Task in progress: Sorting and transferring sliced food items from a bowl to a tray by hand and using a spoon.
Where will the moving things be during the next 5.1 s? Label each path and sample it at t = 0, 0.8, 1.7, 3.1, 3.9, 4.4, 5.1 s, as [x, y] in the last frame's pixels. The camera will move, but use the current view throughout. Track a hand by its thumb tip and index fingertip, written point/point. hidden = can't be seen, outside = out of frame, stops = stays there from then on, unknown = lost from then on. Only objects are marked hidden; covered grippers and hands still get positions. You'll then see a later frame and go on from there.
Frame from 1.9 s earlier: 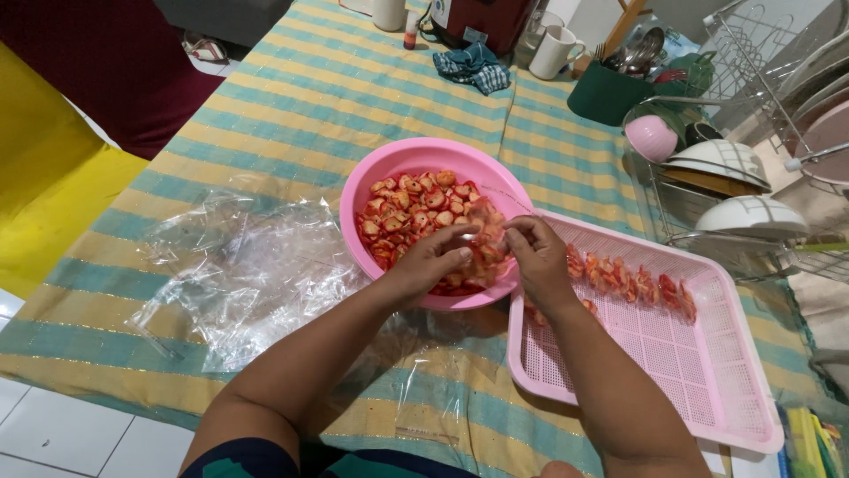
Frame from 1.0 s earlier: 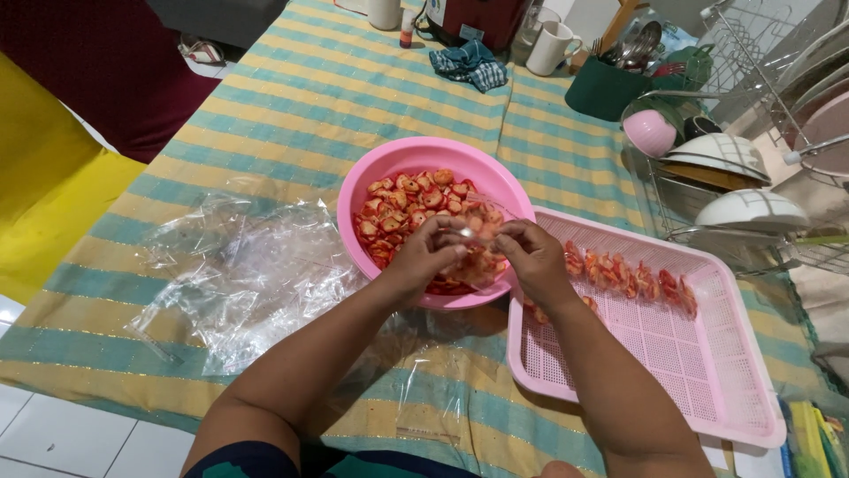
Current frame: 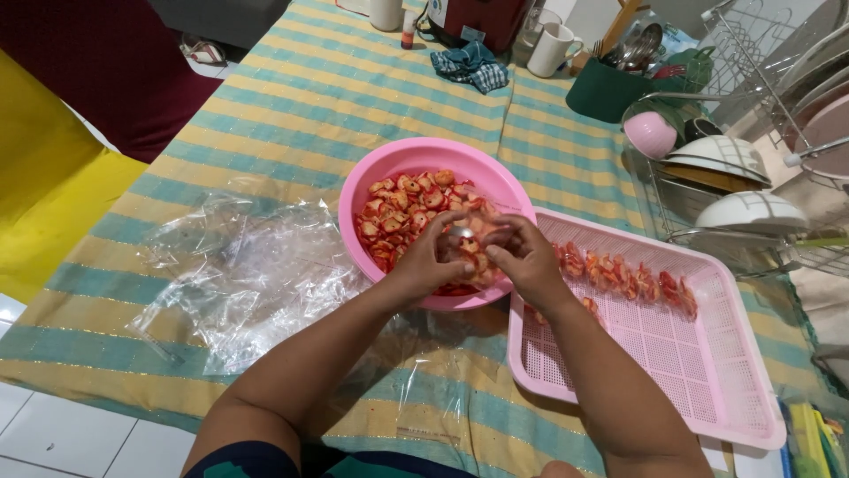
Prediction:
small clear bag of red-edged slices: [475, 250] [475, 254] [472, 261] [471, 257] [467, 243] [477, 236] [589, 312]
left hand: [478, 274]/[467, 215] [474, 265]/[471, 250] [446, 240]/[451, 237] [461, 247]/[452, 246] [448, 236]/[440, 239] [450, 233]/[451, 226] [451, 240]/[452, 228]
right hand: [489, 250]/[495, 221] [479, 255]/[476, 247] [490, 252]/[482, 246] [508, 241]/[495, 247] [489, 257]/[477, 240] [508, 229]/[503, 222] [617, 296]/[611, 291]

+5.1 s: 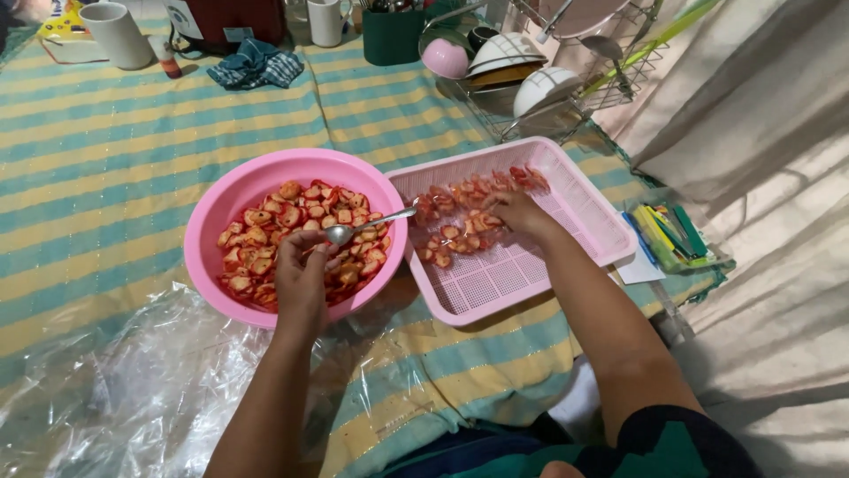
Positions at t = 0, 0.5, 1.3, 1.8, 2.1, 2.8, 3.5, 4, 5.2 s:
small clear plastic bag: [391, 388] [391, 388] [391, 388] [386, 389] [385, 382] [378, 382] [389, 364] [347, 288] [358, 274]
left hand: [324, 247]/[318, 236] [314, 237]/[302, 229] [325, 413]/[312, 395] [371, 402]/[359, 381] [367, 393]/[354, 372] [363, 392]/[350, 365] [358, 373]/[338, 346] [315, 287]/[303, 265] [325, 279]/[329, 265]
right hand: [489, 208]/[483, 207] [460, 235]/[472, 246] [408, 375]/[394, 359] [406, 384]/[390, 371] [407, 384]/[393, 368] [407, 395]/[388, 381] [412, 351]/[395, 331] [368, 268]/[350, 249] [374, 246]/[372, 257]

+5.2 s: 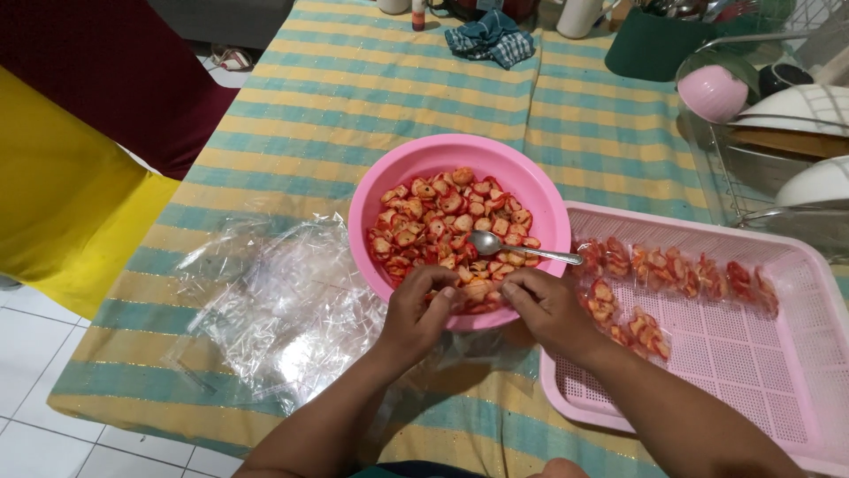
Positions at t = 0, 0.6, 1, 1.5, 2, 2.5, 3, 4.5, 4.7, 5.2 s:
small clear plastic bag: [478, 303] [479, 302] [479, 295] [467, 277] [451, 259] [431, 257] [456, 264] [446, 289] [458, 284] [464, 305]
left hand: [444, 289]/[454, 278] [447, 287]/[455, 291] [446, 284]/[450, 284] [456, 286]/[457, 291] [435, 271]/[437, 275] [414, 261]/[417, 267] [447, 285]/[432, 249] [430, 288]/[431, 251] [431, 289]/[419, 241] [455, 304]/[430, 245]
right hand: [508, 284]/[500, 293] [508, 283]/[500, 291] [517, 276]/[506, 285] [495, 294]/[493, 263] [504, 282]/[502, 253] [489, 302]/[486, 292] [499, 292]/[480, 262] [490, 341]/[458, 287] [482, 341]/[460, 288] [469, 348]/[450, 315]

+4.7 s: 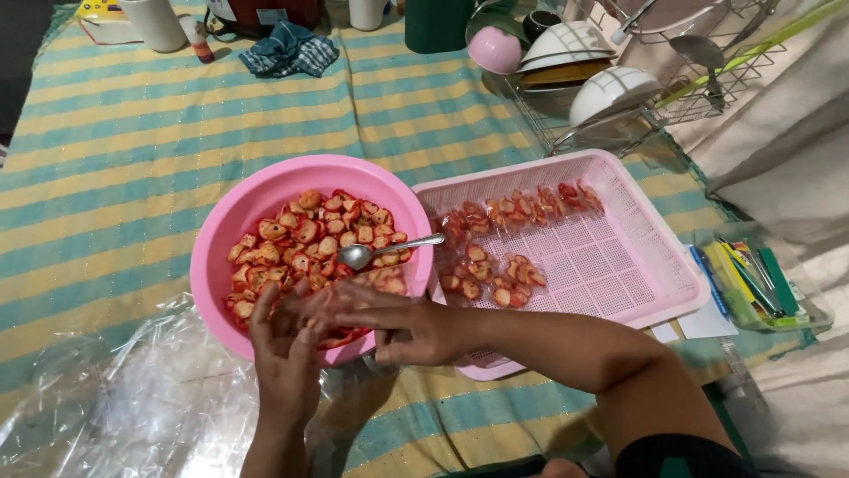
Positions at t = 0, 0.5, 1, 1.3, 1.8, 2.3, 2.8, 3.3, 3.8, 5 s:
small clear plastic bag: [332, 313] [346, 329] [350, 339] [325, 334] [292, 311] [290, 297] [294, 299] [292, 299] [289, 290] [281, 291]
metal spoon: [386, 250] [386, 250] [386, 250] [386, 250] [382, 255] [362, 267] [364, 277] [368, 280] [380, 265] [377, 271]
left hand: [309, 329]/[278, 285] [336, 334]/[292, 285] [317, 336]/[296, 307] [274, 327]/[258, 312] [240, 322]/[228, 313] [239, 303]/[232, 297] [243, 304]/[235, 295] [242, 304]/[234, 295] [230, 306]/[232, 299] [225, 310]/[241, 300]
right hand: [376, 356]/[334, 317] [371, 367]/[334, 348] [360, 384]/[332, 363] [383, 344]/[362, 328] [399, 259]/[398, 252] [381, 265]/[371, 259] [390, 270]/[374, 266] [394, 273]/[379, 271] [405, 251]/[393, 255] [412, 264]/[399, 262]

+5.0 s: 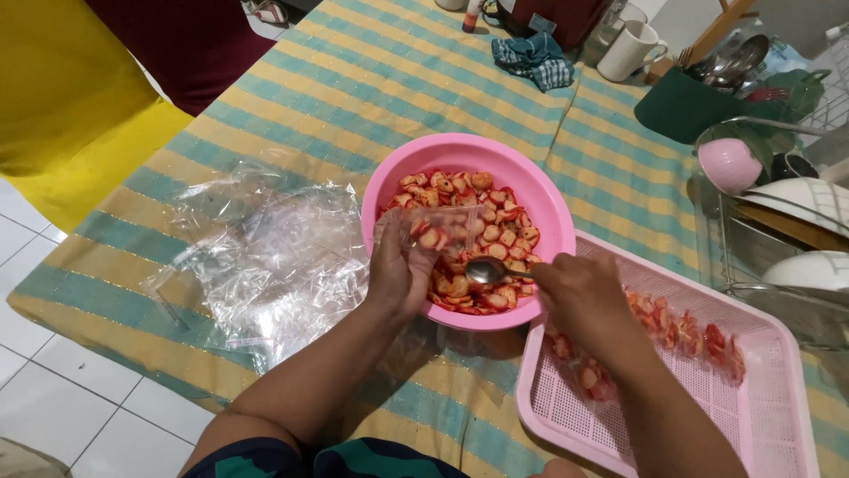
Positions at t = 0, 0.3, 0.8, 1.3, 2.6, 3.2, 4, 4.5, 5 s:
small clear plastic bag: [440, 231] [442, 233] [442, 233] [443, 234] [484, 246] [447, 213] [449, 212] stops
metal spoon: [509, 272] [494, 276] [492, 282] [484, 285] [543, 252] [548, 227] [512, 257] [516, 263] [516, 263]
left hand: [396, 215]/[409, 216] [397, 216]/[406, 218] [398, 217]/[406, 220] [399, 217]/[404, 222] [447, 227]/[452, 214] [426, 224]/[413, 198] [435, 229]/[417, 199] stops
right hand: [544, 287]/[534, 279] [520, 289]/[509, 278] [514, 290]/[500, 280] [503, 293]/[492, 284] [572, 263]/[559, 254] [571, 247]/[570, 240] [535, 312]/[527, 286] [441, 348]/[435, 325] [416, 357]/[411, 348]

